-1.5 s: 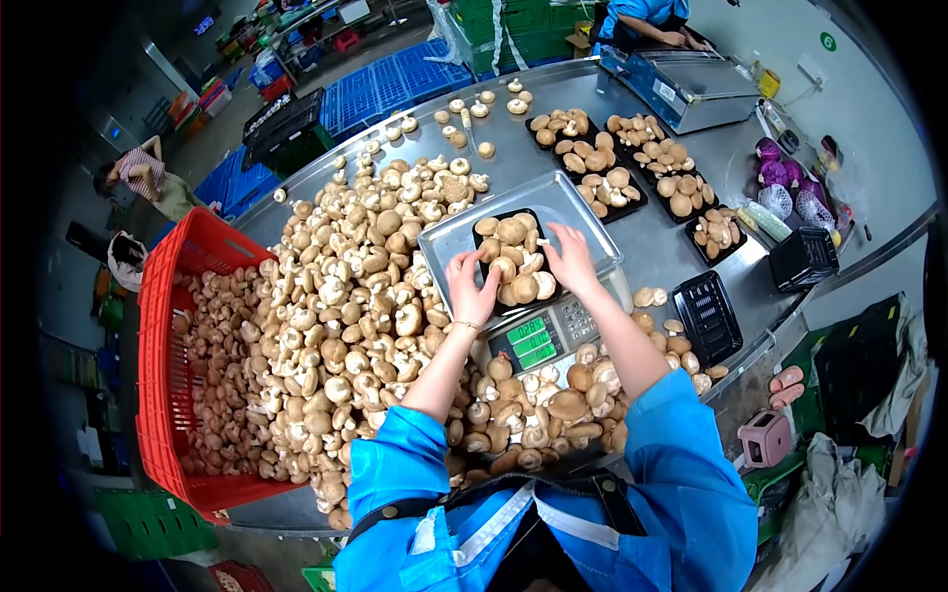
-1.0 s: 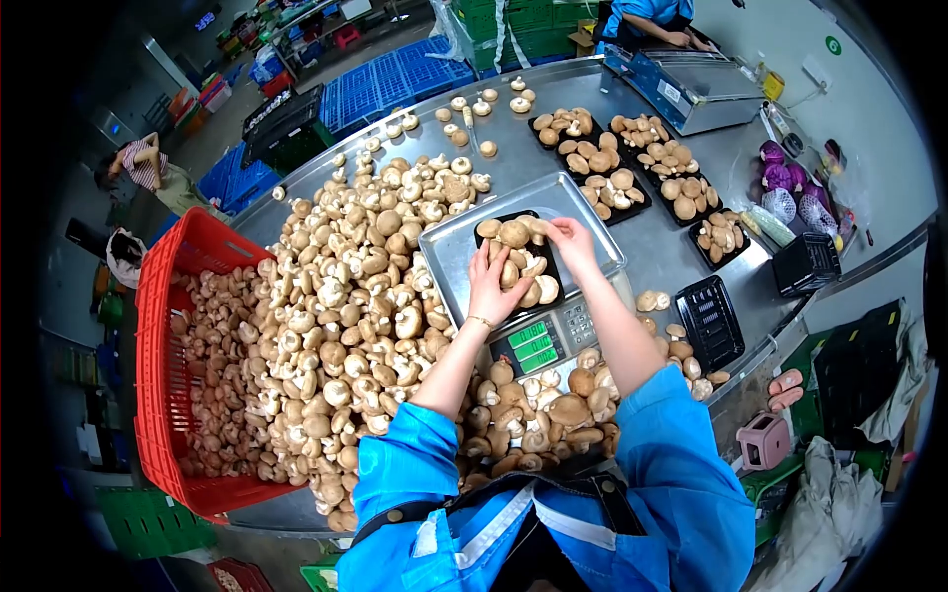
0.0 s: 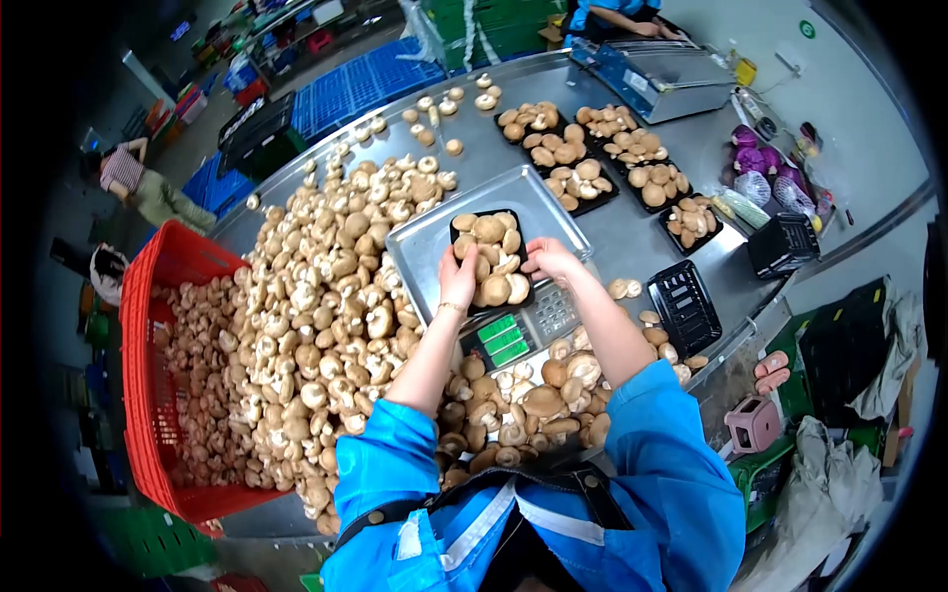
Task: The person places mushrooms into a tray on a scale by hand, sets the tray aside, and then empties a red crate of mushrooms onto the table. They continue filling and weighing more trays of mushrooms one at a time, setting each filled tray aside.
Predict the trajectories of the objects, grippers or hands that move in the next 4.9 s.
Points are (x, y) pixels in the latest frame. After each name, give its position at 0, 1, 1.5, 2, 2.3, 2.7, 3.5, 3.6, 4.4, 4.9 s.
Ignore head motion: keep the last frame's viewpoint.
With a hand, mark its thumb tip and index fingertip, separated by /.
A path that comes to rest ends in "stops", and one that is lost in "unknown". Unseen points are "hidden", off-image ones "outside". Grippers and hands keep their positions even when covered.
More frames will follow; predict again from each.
black tray of mushrooms: (492, 260) (608, 225) (604, 206) stops
left hand: (474, 246)/(453, 245) (545, 400)/(516, 376) (564, 404)/(538, 382) (587, 406)/(567, 383) (610, 410)/(592, 385) (604, 416)/(587, 392) (609, 418)/(595, 394) (610, 418)/(595, 395) (569, 430)/(551, 410) (416, 428)/(384, 410)
right hand: (523, 266)/(524, 252) (611, 248)/(617, 245) (606, 230)/(613, 225) (709, 311)/(720, 304) (711, 321)/(725, 321) (713, 327)/(722, 328) (723, 312)/(724, 312) (726, 309)/(726, 312) (713, 316)/(722, 316) (729, 303)/(732, 300)

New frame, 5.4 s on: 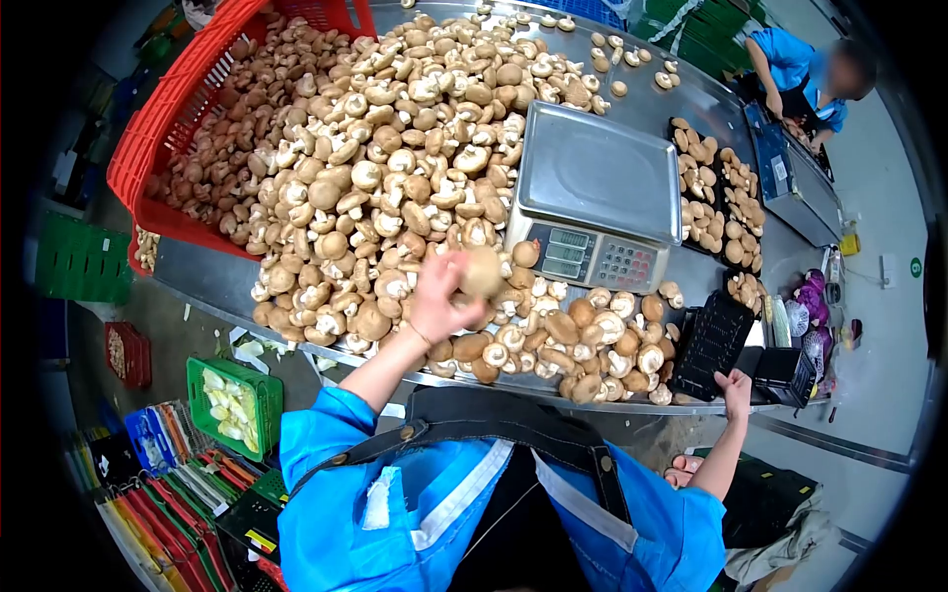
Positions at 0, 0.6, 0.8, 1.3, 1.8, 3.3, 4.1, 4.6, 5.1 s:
black plastic tray: (713, 343) (586, 338) (588, 344) (638, 331) (683, 332) (533, 273) (479, 199) (497, 224) (514, 228)
large brown mushroom: (478, 272) hidden hidden hidden (518, 345) stops
round brown mushroom: (524, 253) (524, 253) (524, 253) (524, 253) hidden (539, 284) hidden hidden hidden
left hand: (476, 298)/(469, 258) (562, 341)/(572, 320) (566, 358)/(576, 330) (563, 347)/(567, 342) (534, 268)/(536, 254) (482, 230)/(493, 211) (443, 299)/(402, 247) (438, 289)/(402, 225) (439, 274)/(391, 216)
right hand: (716, 376)/(727, 387) (581, 368)/(587, 371) (586, 374)/(586, 369) (644, 369)/(646, 358) (707, 360)/(703, 368) (565, 301)/(573, 261) (487, 244)/(484, 200) (510, 246)/(512, 195) (538, 248)/(537, 208)

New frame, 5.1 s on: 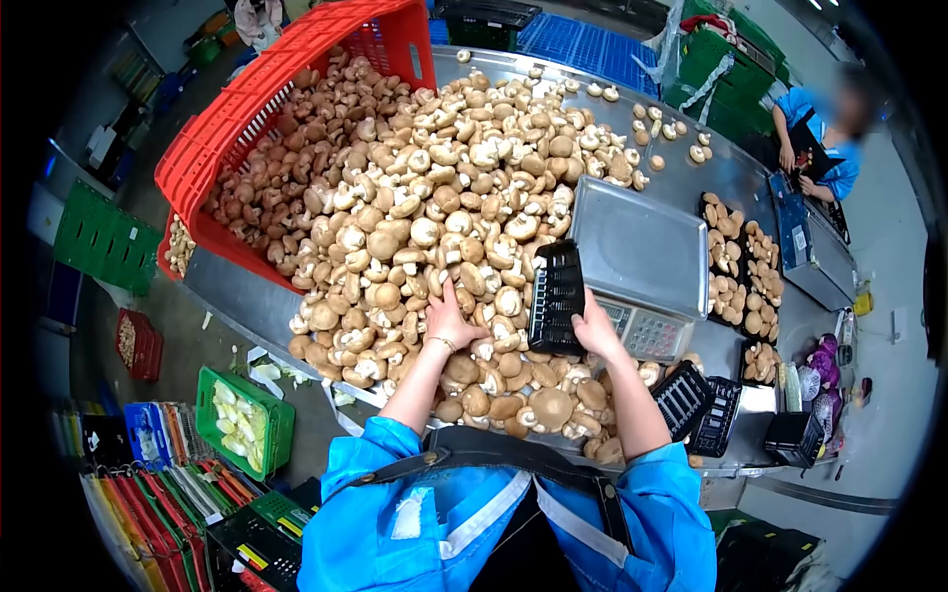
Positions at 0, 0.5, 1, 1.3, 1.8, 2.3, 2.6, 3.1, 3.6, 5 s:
black plastic tray: (557, 297) (530, 285) (505, 254) (515, 264) (587, 241) (634, 250) stops
small tan mushroom: hidden hidden hidden hidden hidden (651, 193) (651, 193) (629, 195) (633, 191) hidden
left hand: (485, 335)/(445, 275) (496, 317)/(453, 252) (501, 298)/(465, 232) (507, 274)/(463, 221) (566, 206)/(552, 191) (630, 231)/(620, 208) (637, 254)/(640, 225) (631, 202)/(625, 185) (635, 197)/(626, 179) (639, 310)/(657, 275)
right hand: (579, 319)/(581, 282) (547, 305)/(550, 272) (499, 279)/(500, 256) (514, 285)/(519, 259) (598, 257)/(590, 240) (663, 276)/(667, 253) (680, 293)/(685, 276) (643, 351)/(647, 339) (599, 372)/(602, 353) (650, 304)/(666, 282)

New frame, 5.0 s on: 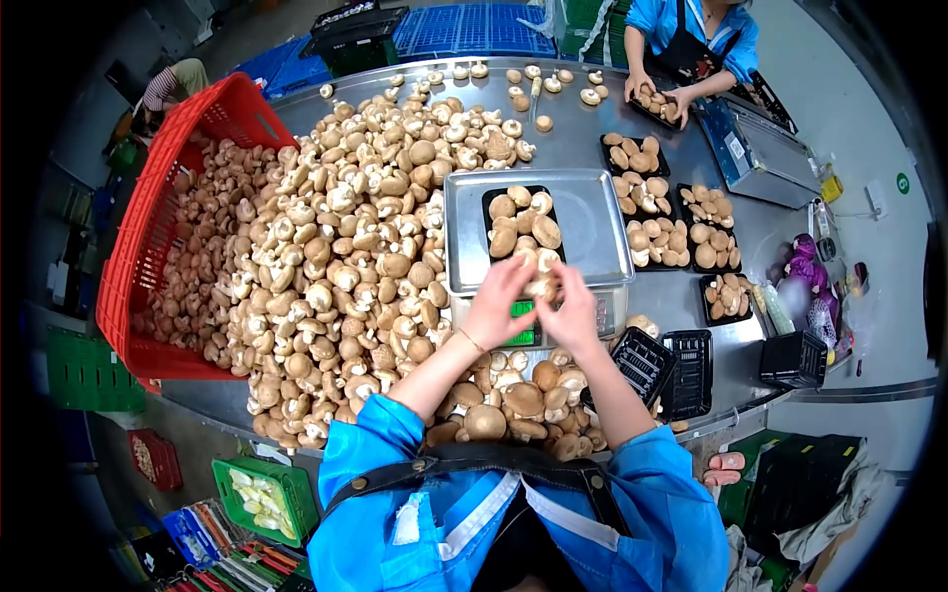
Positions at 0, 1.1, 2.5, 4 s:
black plastic tray: (523, 234) (525, 235) (720, 316) (722, 252)
left hand: (532, 307)/(534, 265) (517, 277)/(491, 240) (601, 306)/(600, 287) (625, 325)/(622, 308)
right hand: (542, 297)/(553, 266) (559, 239)/(566, 223) (720, 347)/(726, 339) (712, 272)/(718, 272)

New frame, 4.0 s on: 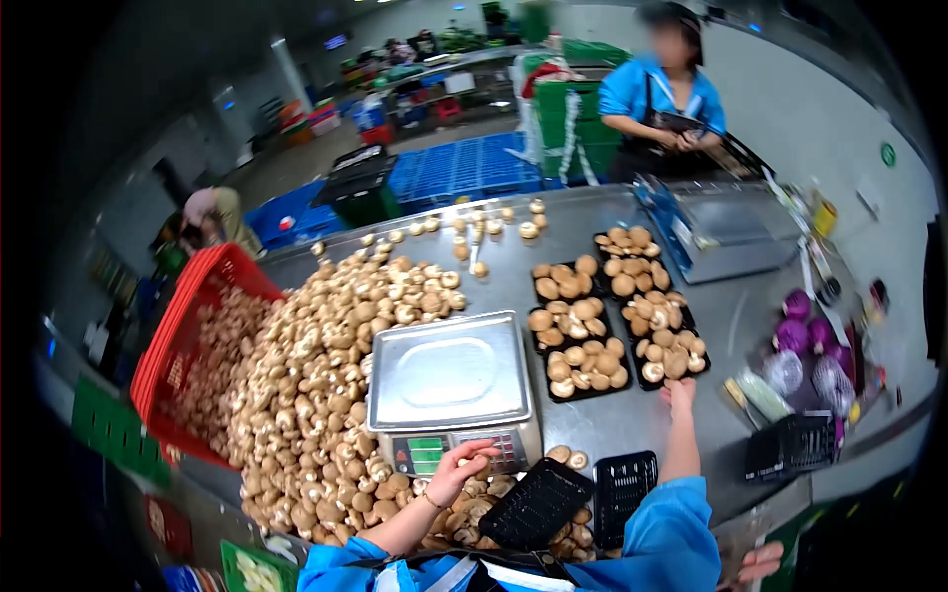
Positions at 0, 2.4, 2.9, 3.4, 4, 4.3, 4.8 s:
black plastic tray: (536, 505) (536, 505) (499, 489) (431, 459) (361, 420) (368, 422) (374, 434)
left hand: (483, 459)/(491, 443) (357, 485)/(368, 478) (333, 463)/(328, 451) (375, 438)/(374, 410) (342, 438)/(341, 419) (325, 463)/(298, 431) (326, 470)/(292, 438)
right hand: (667, 381)/(678, 377) (633, 516)/(642, 525) (491, 519)/(491, 503) (421, 490)/(423, 458) (353, 445)/(351, 403) (359, 443)/(367, 403) (366, 454)/(369, 414)

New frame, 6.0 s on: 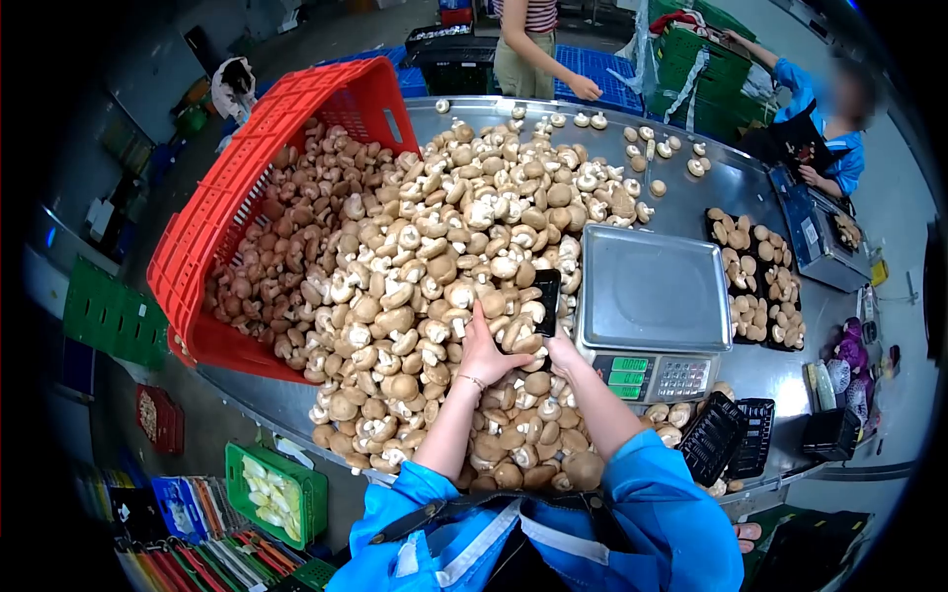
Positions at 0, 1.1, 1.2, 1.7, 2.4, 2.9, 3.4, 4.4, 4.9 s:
black plastic tray: (530, 308) (590, 301) (613, 296) (647, 297) stops
round brown mushroom: hidden hidden hidden (688, 248) (688, 248) (684, 242) (664, 238) (635, 266) (638, 255)
white-stemmed mushroom: hidden (603, 353) (629, 343) (663, 337) stops
pair of brown mushrooms: hidden hidden hidden (597, 311) (597, 311) (598, 307) (568, 305) hidden hidden
left hand: (531, 360)/(474, 302) (583, 335)/(555, 293) (596, 313)/(579, 286) (625, 277)/(623, 245) (510, 242)/(481, 215) (605, 335)/(616, 296) (584, 318)/(581, 284) (635, 314)/(622, 282) (636, 262)/(632, 243)
right hand: (535, 330)/(534, 310) (599, 318)/(594, 294) (624, 312)/(618, 288) (682, 322)/(683, 300) (711, 313)/(710, 304) (684, 252)/(682, 239) (655, 243)/(653, 226) (672, 353)/(683, 319) (683, 331)/(678, 322)

